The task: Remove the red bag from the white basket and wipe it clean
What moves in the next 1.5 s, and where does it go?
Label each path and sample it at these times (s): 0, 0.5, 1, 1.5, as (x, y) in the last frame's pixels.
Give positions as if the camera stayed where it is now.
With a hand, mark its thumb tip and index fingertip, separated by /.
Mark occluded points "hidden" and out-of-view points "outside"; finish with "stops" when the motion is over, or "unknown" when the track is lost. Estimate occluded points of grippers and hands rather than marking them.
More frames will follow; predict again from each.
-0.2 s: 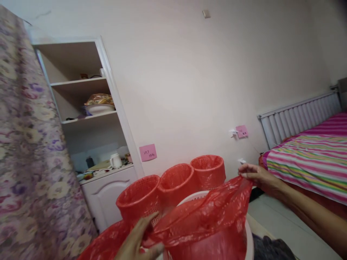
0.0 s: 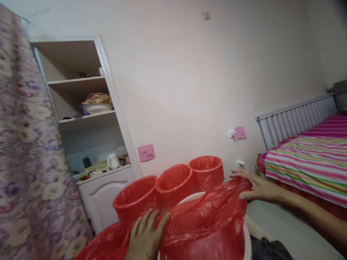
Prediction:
left hand: outside/(167, 216) (168, 230)/(175, 222) (173, 239)/(177, 231) (177, 209)/(180, 213)
right hand: (240, 196)/(231, 178) (230, 208)/(217, 192) (229, 191)/(227, 187) (233, 201)/(224, 188)

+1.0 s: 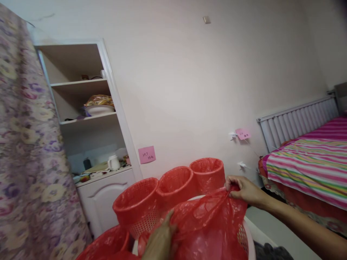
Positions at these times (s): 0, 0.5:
left hand: (174, 243)/(178, 235) (178, 212)/(182, 216)
right hand: (231, 195)/(229, 190) (236, 205)/(226, 192)

